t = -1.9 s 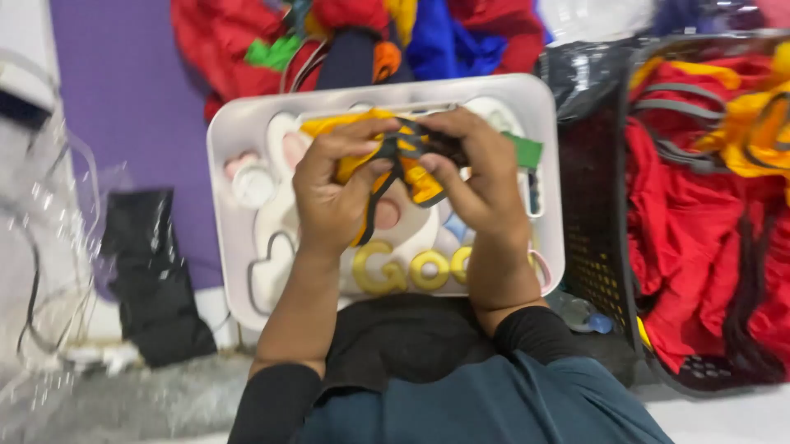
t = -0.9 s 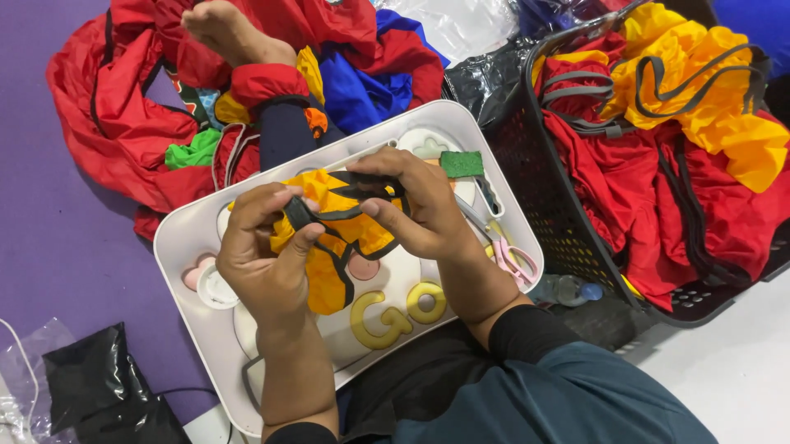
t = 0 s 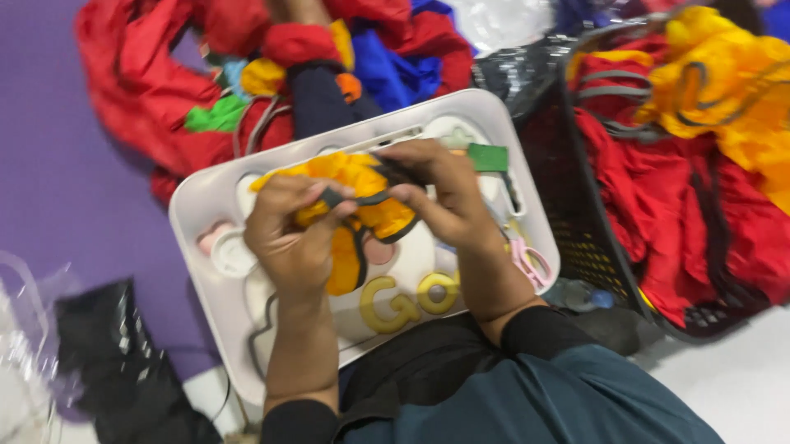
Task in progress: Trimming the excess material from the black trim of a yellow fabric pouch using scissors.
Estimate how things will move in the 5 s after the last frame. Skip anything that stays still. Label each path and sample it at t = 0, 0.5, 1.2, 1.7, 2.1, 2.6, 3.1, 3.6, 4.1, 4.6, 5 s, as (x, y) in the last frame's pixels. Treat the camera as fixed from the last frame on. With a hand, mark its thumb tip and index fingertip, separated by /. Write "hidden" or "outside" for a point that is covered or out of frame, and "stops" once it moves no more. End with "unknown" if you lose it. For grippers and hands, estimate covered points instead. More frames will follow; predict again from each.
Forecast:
yellow fabric pouch with dark trim: (343, 207) (323, 207) (328, 206) (339, 203) (342, 205) (332, 201) (316, 194) (274, 192) (280, 198) stops
black thread snips: (401, 173) (385, 185) (394, 173) (406, 175) (410, 179) (391, 181) (375, 190) (375, 194) (389, 192) (377, 196) (377, 192)
left hand: (353, 201)/(322, 194) (354, 193)/(331, 189) (347, 191)/(314, 154) (373, 209)/(329, 175) (376, 210)/(361, 183) (347, 193)/(327, 169) (330, 189)/(321, 179) (325, 185)/(329, 191) (326, 193)/(319, 187) (325, 194)/(320, 188) (325, 193)/(325, 184)
right hand: (395, 186)/(385, 151) (375, 199)/(374, 162) (388, 188)/(388, 155) (394, 193)/(397, 152) (389, 190)/(385, 167) (378, 197)/(386, 162) (364, 200)/(365, 171) (368, 206)/(371, 175) (380, 206)/(387, 169) (362, 214)/(370, 177) (369, 207)/(372, 172)

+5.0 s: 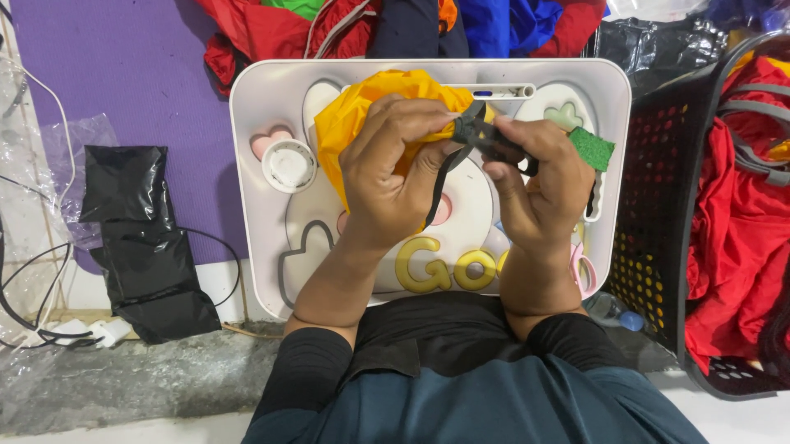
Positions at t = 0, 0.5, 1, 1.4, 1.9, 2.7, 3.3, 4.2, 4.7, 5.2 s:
yellow fabric pouch with dark trim: (393, 123) (394, 126) (413, 126) (413, 125) (442, 174) (453, 152) (453, 154) (446, 154) (450, 160) (477, 169)
black thread snips: (500, 146) (519, 150) (523, 151) (495, 147) (527, 122) (534, 126) (503, 145) (497, 149) (496, 149) (510, 152)
left hand: (452, 130)/(457, 119) (469, 154)/(472, 121) (461, 142)/(463, 139) (458, 141)/(459, 136) (471, 155)/(465, 168) (442, 135)/(452, 116) (450, 145)/(458, 134) (454, 146)/(459, 143) (464, 149)/(471, 141) (466, 146)/(465, 146)
right hand: (486, 161)/(501, 121) (480, 148)/(500, 127) (486, 151)/(488, 136) (454, 163)/(492, 122) (500, 126)/(529, 97) (517, 139)/(535, 100) (478, 154)/(496, 122) (481, 158)/(495, 126) (478, 160)/(497, 131) (493, 156)/(495, 122)

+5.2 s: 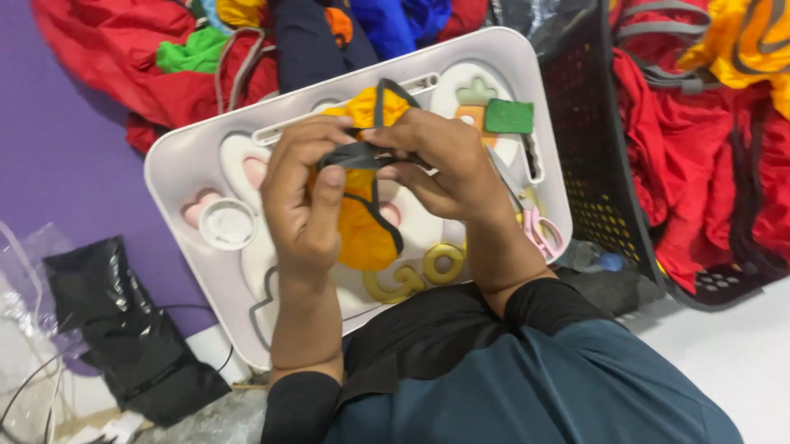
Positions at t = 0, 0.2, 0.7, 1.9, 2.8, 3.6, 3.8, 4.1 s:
yellow fabric pouch with dark trim: (364, 185) (356, 182) (352, 186) (343, 180) (336, 184) stops
black thread snips: (393, 157) (390, 151) (388, 144) (410, 128) (391, 155) (405, 147) (413, 143) (400, 151)
left hand: (338, 170)/(349, 163) (335, 165)/(352, 159) (348, 165)/(341, 169) (346, 173)/(331, 158) (336, 164)/(318, 155) (339, 166)/(324, 151) stops
right hand: (377, 166)/(366, 132) (375, 159)/(368, 130) (384, 156)/(373, 118) (410, 145)/(404, 101) (385, 177)/(380, 132) (401, 160)/(395, 129) (405, 158)/(400, 118) (385, 160)/(379, 131)

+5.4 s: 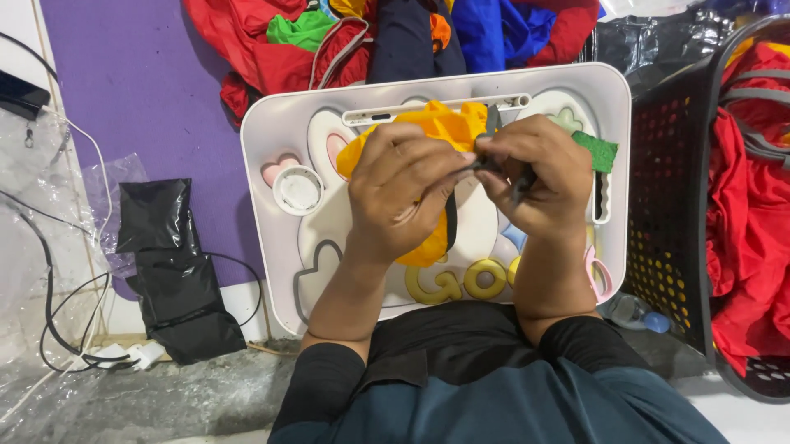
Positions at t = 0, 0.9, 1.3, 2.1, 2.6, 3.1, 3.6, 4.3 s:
yellow fabric pouch with dark trim: (426, 154) (433, 143) (428, 154) (424, 127) (448, 134) (462, 162) (446, 207) (443, 207)
black thread snips: (523, 183) (529, 172) (537, 167) (489, 186) (522, 202) (537, 175) (543, 161) (561, 157)
left hand: (472, 166)/(473, 162) (436, 151)/(447, 146) (416, 148)/(433, 162) (442, 149)/(443, 159) (416, 152)/(434, 153) (434, 158)/(438, 154) (377, 191)/(382, 211) (381, 192)/(385, 202)
right hand: (471, 166)/(483, 144) (491, 147)/(502, 125) (499, 144)/(506, 127) (471, 133)/(475, 139) (515, 140)/(513, 144) (511, 140)/(504, 140) (510, 163)/(506, 167) (527, 163)/(530, 167)

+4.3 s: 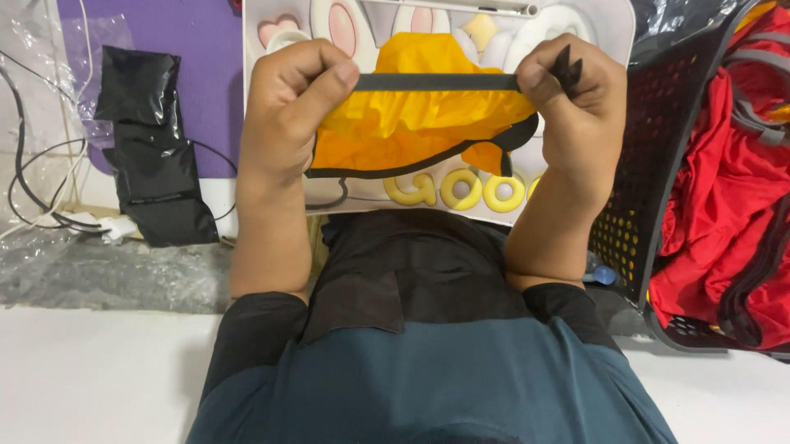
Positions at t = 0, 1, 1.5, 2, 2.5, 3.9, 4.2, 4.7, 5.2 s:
yellow fabric pouch with dark trim: (420, 111) (412, 78) (415, 83) (393, 95) (345, 56) (397, 51) (399, 51) (417, 50) (402, 54)
black thread snips: (567, 74) (506, 113) (508, 122) (490, 121) (523, 155) (547, 83) (500, 103) (575, 79) (532, 80)
left hand: (347, 75)/(352, 90) (335, 93)/(336, 110) (342, 93)/(353, 104) (448, 207)/(453, 177) (362, 58)/(379, 43) (390, 88)/(390, 72) (421, 94)/(414, 81) (338, 83)/(374, 82) (350, 86)/(394, 79)
right hand: (526, 77)/(528, 81) (499, 70)/(514, 73) (501, 89)/(511, 83) (469, 93)/(481, 85) (491, 121)/(466, 121) (513, 73)/(503, 81) (458, 96)/(458, 89) (539, 74)/(535, 82) (496, 78)/(496, 80)

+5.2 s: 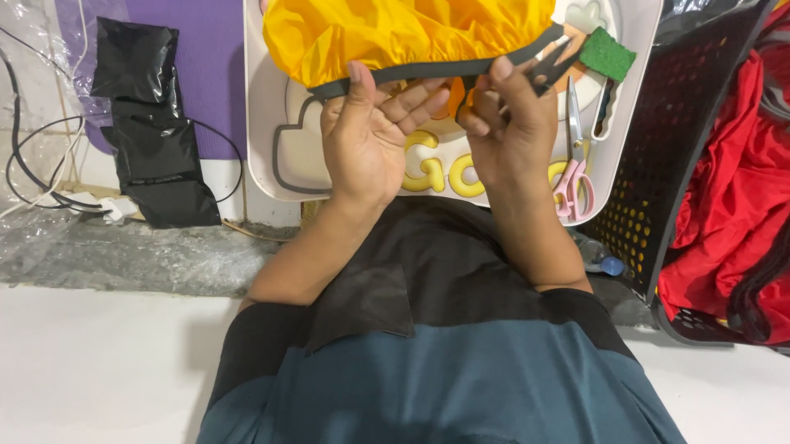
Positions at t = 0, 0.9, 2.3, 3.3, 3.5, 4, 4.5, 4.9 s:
yellow fabric pouch with dark trim: (407, 39) (406, 52) (417, 56) (428, 68) (426, 68) (430, 92) (423, 94) (432, 71)
black thread snips: (547, 70) (517, 94) (466, 122) (524, 139) (520, 146) (542, 103) (521, 105) (471, 137)
left hand: (351, 75)/(399, 67) (419, 141)/(405, 117) (404, 82)/(411, 74) (362, 107)/(367, 122) (371, 111)/(379, 119) (381, 107)/(389, 114) (388, 132)/(401, 109) (413, 122)/(431, 107)
right hand: (508, 66)/(507, 69) (474, 64)/(481, 57) (444, 84)/(458, 52) (520, 84)/(535, 109) (513, 89)/(526, 103) (502, 79)/(505, 79) (487, 82)/(493, 81) (453, 100)/(464, 94)

